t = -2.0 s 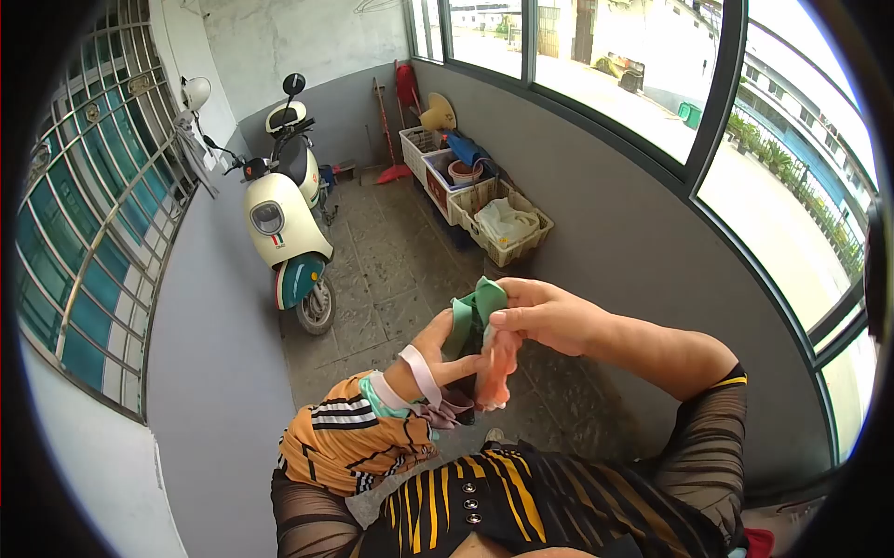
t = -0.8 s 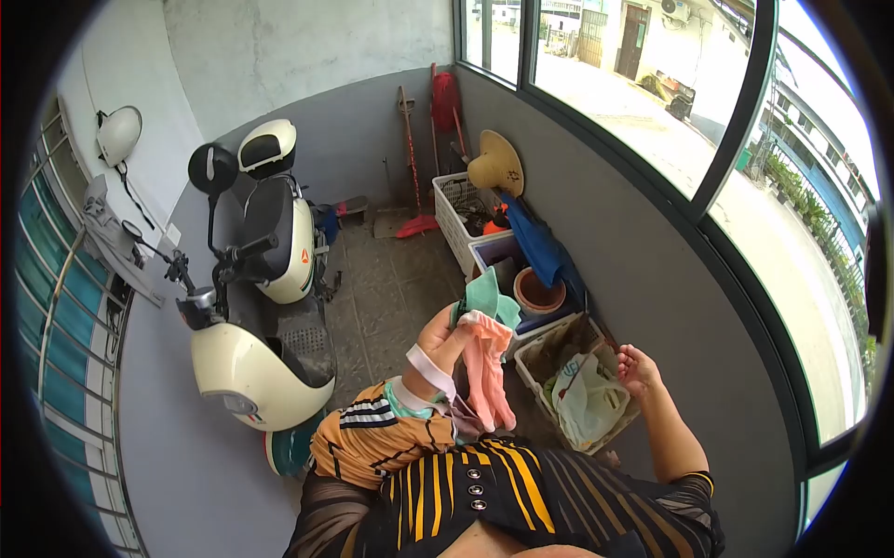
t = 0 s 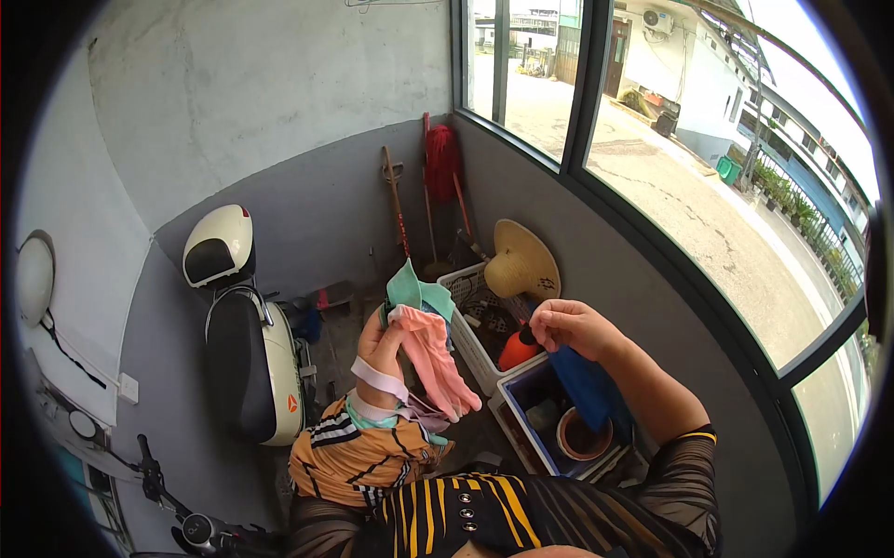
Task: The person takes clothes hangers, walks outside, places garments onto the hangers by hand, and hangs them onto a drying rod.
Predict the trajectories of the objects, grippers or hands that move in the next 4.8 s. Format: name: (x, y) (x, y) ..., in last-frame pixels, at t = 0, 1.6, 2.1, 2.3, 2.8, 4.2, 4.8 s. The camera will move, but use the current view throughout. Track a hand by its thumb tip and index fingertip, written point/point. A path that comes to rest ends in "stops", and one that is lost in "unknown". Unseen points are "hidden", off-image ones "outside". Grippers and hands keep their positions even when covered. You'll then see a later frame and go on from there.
dark patterned shorts with green waistband: (416, 294) (349, 150) (345, 148) (342, 150) (338, 158) (342, 173) (344, 179)
pink and white underwear: (436, 360) (330, 173) (326, 169) (323, 171) (319, 180) (323, 195) (324, 200)
orange plaid garment: (356, 458) (284, 190) (283, 185) (281, 186) (275, 196) (273, 212) (272, 214)
mauve bra: (416, 407) (317, 172) (316, 169) (314, 170) (309, 179) (311, 194) (312, 197)
mint green garment: (366, 418) (301, 182) (301, 177) (299, 178) (294, 187) (295, 203) (295, 206)
left hand: (399, 321)/(408, 314) (339, 157)/(345, 156) (337, 156)/(340, 154) (334, 157)/(337, 156) (330, 164)/(334, 164) (331, 180)/(339, 178) (333, 185)/(340, 184)
right hand: (544, 312)/(538, 325) outside outside outside outside outside outside

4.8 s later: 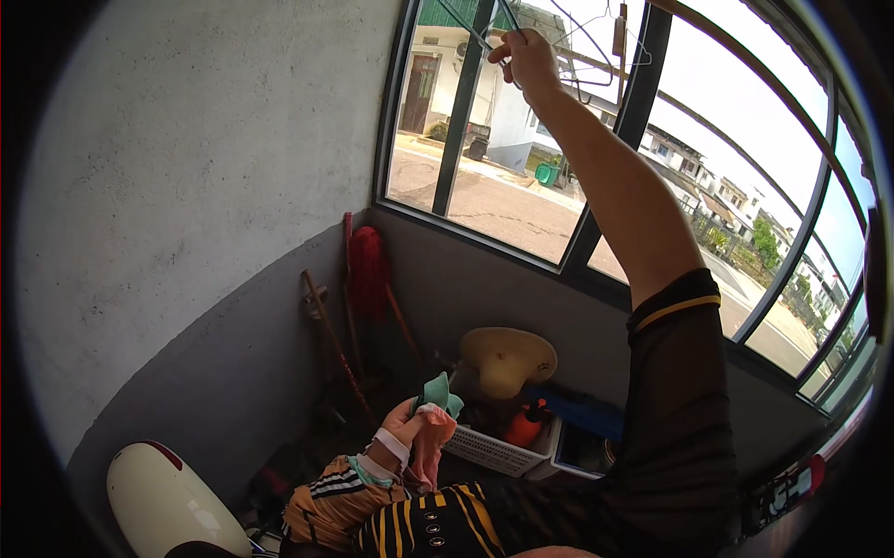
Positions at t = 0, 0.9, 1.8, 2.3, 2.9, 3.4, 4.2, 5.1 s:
dark patterned shorts with green waistband: (440, 396) (647, 463) (764, 490) (794, 493) hidden hidden hidden hidden
pink and white underwear: (430, 442) (635, 476) (760, 485) (787, 505) hidden hidden hidden hidden
blue hanger: (508, 17) (634, 461) (762, 506) hidden hidden hidden hidden hidden
mint green hanger: (468, 28) (632, 448) (766, 504) hidden hidden hidden hidden hidden
orange plaid garment: (335, 505) (604, 481) (758, 446) (787, 489) (807, 492) hidden hidden hidden
mauve bra: (393, 445) (617, 466) (759, 463) (786, 497) hidden hidden hidden hidden
mint green garment: (369, 473) hidden (758, 457) (784, 503) hidden hidden hidden hidden
left hand: (427, 413)/(436, 405) (641, 462)/(642, 461) (764, 481)/(760, 489) (797, 481)/(797, 482) unknown
right hand: (511, 36)/(502, 46) (665, 459)/(660, 468) (762, 519)/(757, 520) unknown

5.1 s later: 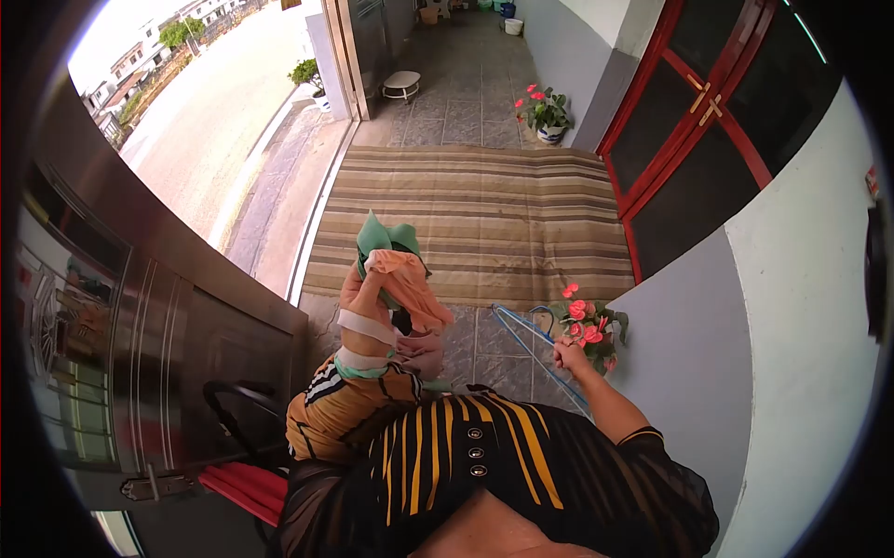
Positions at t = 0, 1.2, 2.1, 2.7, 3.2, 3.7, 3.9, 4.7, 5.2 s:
dark patterned shorts with green waistband: (387, 241) (246, 90) (183, 113) (190, 92) (189, 88) (215, 51) (219, 50) (259, 20) (286, 10)
pink and white underwear: (409, 286) (254, 97) (196, 114) (206, 89) (201, 88) (219, 51) (229, 50) (261, 23) (289, 15)
blue hanger: (535, 339) (328, 92) (254, 66) (261, 64) (253, 44) (264, 28) (272, 22) outside outside
mint green hanger: (539, 356) (326, 98) (257, 66) (263, 65) (254, 46) (263, 32) (271, 24) outside outside
orange plaid garment: (342, 412) (231, 121) (198, 119) (198, 98) (202, 91) (213, 57) (222, 56) (253, 28) (278, 19)
mauve bra: (416, 346) (254, 106) (206, 116) (203, 94) (204, 89) (218, 54) (228, 53) (259, 25) (286, 17)
mint green garment: (360, 371) (234, 116) (220, 112) (191, 99) (195, 92) (211, 56) (218, 55) (252, 26) (277, 17)
left hand: (378, 265)/(385, 251) (243, 95)/(246, 95) (185, 111)/(184, 115) (187, 92)/(187, 95) (191, 86)/(190, 89) (213, 52)/(214, 52) (217, 50)/(218, 51) (257, 20)/(259, 21) (284, 11)/(285, 11)
right hand: (555, 345)/(551, 347) (332, 86)/(329, 87) (260, 58)/(260, 59) (263, 59)/(265, 61) (254, 41)/(256, 40) (265, 27)/(265, 27) (273, 21)/(273, 21) outside outside

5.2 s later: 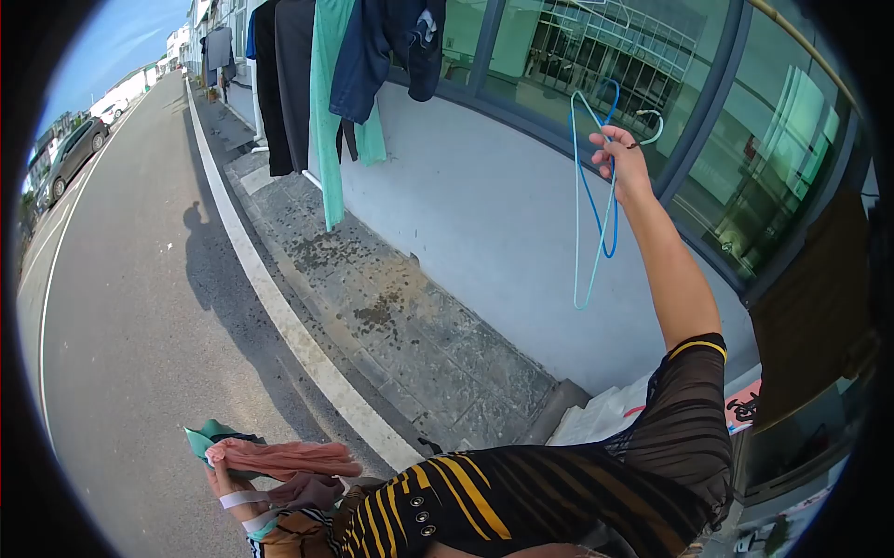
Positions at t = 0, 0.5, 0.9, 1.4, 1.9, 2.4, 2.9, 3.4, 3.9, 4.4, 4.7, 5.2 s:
dark patterned shorts with green waistband: (215, 439) (259, 245) (291, 210) (333, 198) (336, 184) (350, 216) (392, 234) (426, 224) (425, 219) (413, 217) (400, 206) (407, 186)
pink and white underwear: (286, 459) (268, 275) (306, 233) (347, 229) (338, 209) (350, 242) (444, 283) (507, 254) (466, 232) (471, 228) (482, 249) (442, 288)
blue hanger: (599, 174) (666, 56) outside (625, 12) hidden hidden hidden hidden hidden hidden hidden hidden
mint green hanger: (594, 195) (674, 97) (659, 23) (660, 71) (531, 255) (371, 220) (472, 275) (506, 250) (451, 220) (446, 216) (457, 197) (475, 196)
orange plaid garment: (296, 538) (238, 336) (275, 288) (292, 267) (274, 258) (268, 264) (295, 220) (323, 202) (338, 188) (332, 178) (327, 182) (342, 174)
mauve bra: (304, 491) (262, 302) (303, 261) (331, 246) (323, 239) (324, 259) (345, 226) (371, 211) (383, 205) (373, 211) (372, 206) (386, 195)
mint green garment: (263, 530) (234, 318) (269, 272) (299, 248) (294, 239) (296, 256) (307, 195) (340, 179) (363, 182) (350, 175) (342, 165) (356, 155)
left hand: (214, 456)/(210, 442) (254, 257)/(260, 254) (288, 219)/(293, 217) (328, 206)/(332, 202) (332, 195)/(337, 190) (349, 225)/(356, 221) (366, 189)/(371, 194) (385, 197)/(390, 196) (403, 197)/(406, 198) (398, 197)/(410, 201) (393, 176)/(406, 178) (411, 164)/(418, 166)
right hand: (608, 148)/(605, 131) (674, 28)/(688, 22) outside outside (548, 222)/(545, 226) (360, 232)/(364, 227) (479, 264)/(473, 262) (512, 245)/(506, 250) (463, 228)/(460, 241) (470, 223)/(467, 220) (532, 250)/(524, 242) (429, 243)/(434, 238)

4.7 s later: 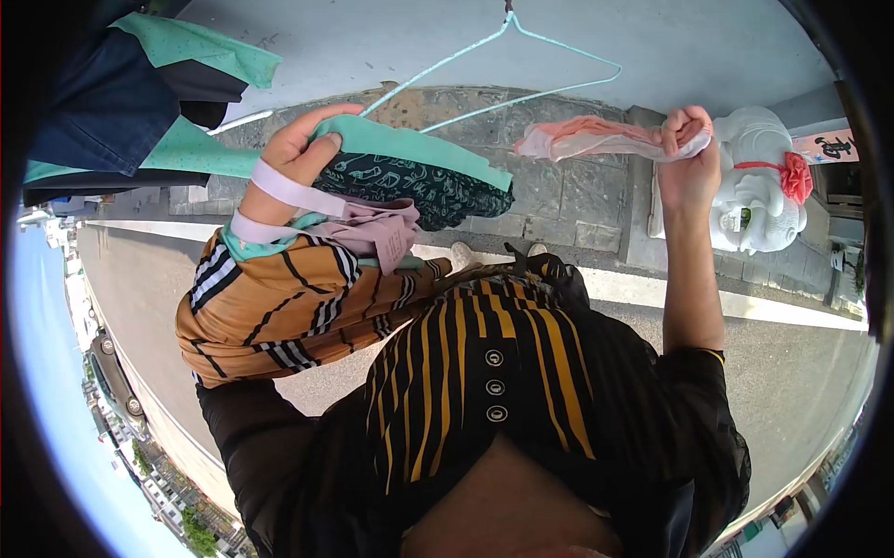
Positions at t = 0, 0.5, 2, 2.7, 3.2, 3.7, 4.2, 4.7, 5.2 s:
dark patterned shorts with green waistband: (412, 174) (388, 150) (508, 130) (555, 158) (554, 313) hidden hidden hidden (98, 170)
pink and white underwear: (601, 139) (571, 229) hidden (770, 255) (769, 332) (722, 491) hidden hidden (438, 143)
mint green hanger: (496, 70) (549, 60) (348, 48) outside hidden hidden hidden hidden hidden
orange plaid garment: (286, 304) (299, 313) (300, 311) (270, 312) (320, 322) (348, 324) (298, 353) (288, 344) (294, 361)
mauve bra: (374, 230) (388, 218) (375, 229) (284, 211) (372, 233) (291, 254) (323, 284) (271, 269) (366, 315)
mint green garment: (258, 247) (259, 247) (231, 244) (225, 230) (411, 281) (310, 273) (278, 302) (278, 293) (309, 314)
left hand: (339, 139)/(362, 112) (357, 110)/(368, 85) (268, 118)/(287, 105) (213, 106)/(232, 86) (239, 146)/(252, 119) (266, 207)/(267, 195) (247, 230)/(253, 218) (260, 218)/(267, 207) (368, 227)/(376, 202)
right hand: (694, 128)/(677, 114) (495, 165)/(485, 141) (670, 29)/(642, 22) (800, 198)/(771, 175) (840, 133)/(767, 67) unknown

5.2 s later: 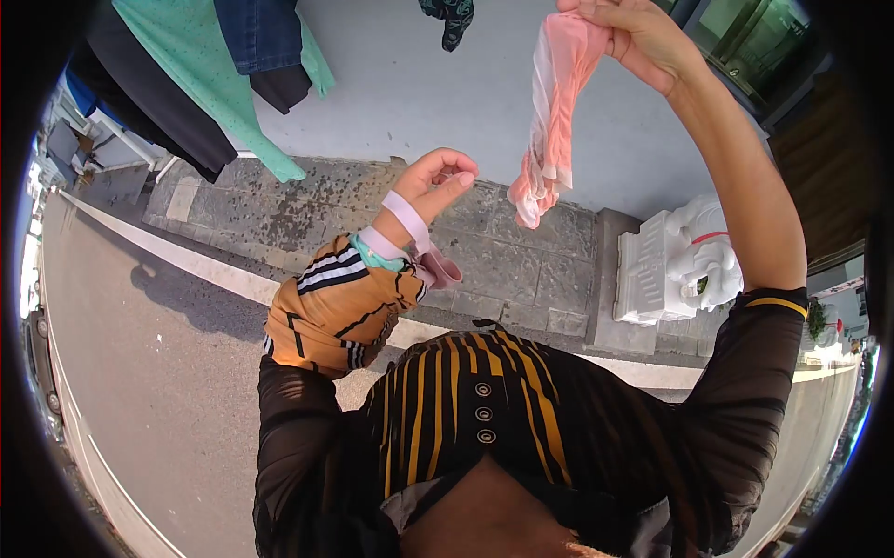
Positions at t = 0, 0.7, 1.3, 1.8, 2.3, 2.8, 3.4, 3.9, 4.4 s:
pink and white underwear: (555, 119) (605, 195) (558, 198) (572, 172) (588, 159) (687, 153) outside (714, 41) (647, 198)
orange plaid garment: (335, 307) (473, 287) (375, 255) (325, 261) (322, 254) (310, 284) (281, 296) (302, 280) (337, 274)
mauve bra: (433, 265) (556, 257) (494, 241) (427, 226) (426, 201) (434, 228) (450, 288) (471, 253) (456, 249)
mint green garment: (374, 257) (480, 207) (415, 181) (338, 172) (323, 146) (344, 177) (326, 188) (367, 156) (388, 193)
left hand: (471, 178)/(475, 169) (557, 143)/(570, 158) (549, 151)/(548, 154) (460, 122)/(460, 124) (448, 21)/(448, 27) (493, 80)/(486, 66) outside outside (517, 137)/(507, 129)
right hand: (589, 6)/outside (674, 157)/(664, 149) (588, 147)/(585, 157) (679, 108)/(696, 127) (727, 91)/(743, 114) (796, 66)/(804, 71) unknown

